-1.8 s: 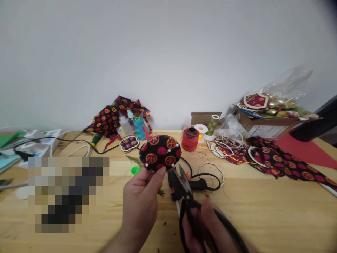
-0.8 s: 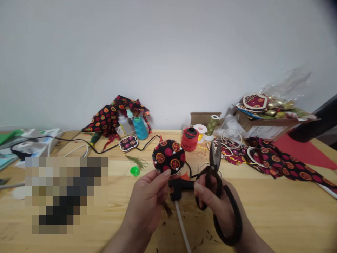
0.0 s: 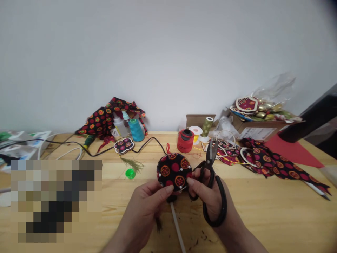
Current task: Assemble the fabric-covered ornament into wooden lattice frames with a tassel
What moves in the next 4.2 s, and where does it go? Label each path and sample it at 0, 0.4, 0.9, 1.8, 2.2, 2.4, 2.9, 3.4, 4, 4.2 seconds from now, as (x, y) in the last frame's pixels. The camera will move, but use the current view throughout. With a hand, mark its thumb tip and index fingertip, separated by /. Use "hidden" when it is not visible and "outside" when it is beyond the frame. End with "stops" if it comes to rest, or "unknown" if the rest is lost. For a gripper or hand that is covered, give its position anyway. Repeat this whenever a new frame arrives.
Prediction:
round black patterned fabric ornament: (174, 172) (175, 173) (162, 161) (162, 162) (162, 162) (162, 162) (163, 162) (165, 165) (166, 168) (169, 171)
large black scissors: (211, 177) (210, 177) (191, 204) (183, 207) (183, 206) (183, 206) (186, 204) (188, 200) (251, 188) (249, 188)
green tassel with yellow loop: (158, 222) (159, 226) (158, 217) (157, 220) (156, 219) (157, 220) (156, 219) (151, 219) (150, 214) (151, 216)
left hand: (175, 185)/(176, 190) (179, 186)/(178, 187) (157, 174)/(161, 171) (155, 174)/(163, 170) (154, 176)/(162, 171) (155, 176)/(162, 171) (157, 175)/(156, 175) (164, 177)/(162, 179) (165, 177)/(164, 173) (169, 181)/(168, 172)
right hand: (188, 178)/(192, 178) (186, 179)/(193, 178) (190, 222)/(195, 232) (179, 227)/(192, 218) (178, 228)/(193, 218) (175, 229)/(191, 218) (177, 224)/(193, 210) (182, 217)/(197, 206) (256, 193)/(258, 195) (251, 184)/(251, 183)

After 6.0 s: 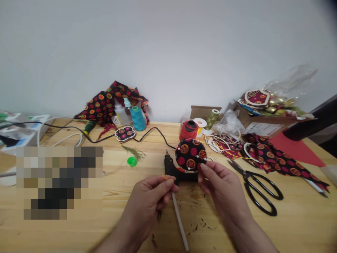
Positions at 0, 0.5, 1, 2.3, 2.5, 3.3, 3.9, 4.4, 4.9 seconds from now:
round black patterned fabric ornament: (191, 155) (188, 157) (185, 159) (183, 162) stops
green tassel with yellow loop: (159, 214) (163, 216) (181, 179) (179, 181) (158, 214) stops
left hand: (178, 179)/(176, 182) (180, 179)/(184, 183) (183, 181)/(185, 197) (184, 183)/(184, 195) (180, 183)/(181, 197) (183, 183)/(183, 190) (184, 183)/(182, 190) (183, 181)/(183, 184) (182, 179)/(182, 191)
right hand: (200, 164)/(199, 167) (198, 165)/(197, 168) (196, 167)/(194, 169) (194, 170)/(193, 171) stops

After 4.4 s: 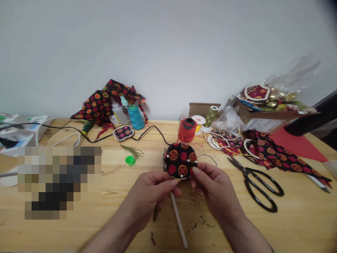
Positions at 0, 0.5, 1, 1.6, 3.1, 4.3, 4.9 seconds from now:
round black patterned fabric ornament: (181, 160) (180, 161) (179, 161) (154, 148) (165, 131) stops
black hot glue gun: (167, 170) (167, 170) (167, 170) (167, 170) (204, 166) (199, 170) (198, 170)
green tassel with yellow loop: (155, 213) (155, 213) (155, 215) (137, 202) (157, 172) stops
left hand: (180, 179)/(181, 183) (179, 177)/(179, 189) (179, 179)/(180, 184) (155, 167)/(153, 175) (168, 144)/(168, 153) stops
right hand: (192, 167)/(190, 169) (191, 168)/(190, 170) (191, 168)/(190, 170) (201, 161)/(197, 160) (193, 173)/(197, 173) (189, 176)/(194, 178) (189, 176)/(193, 178)

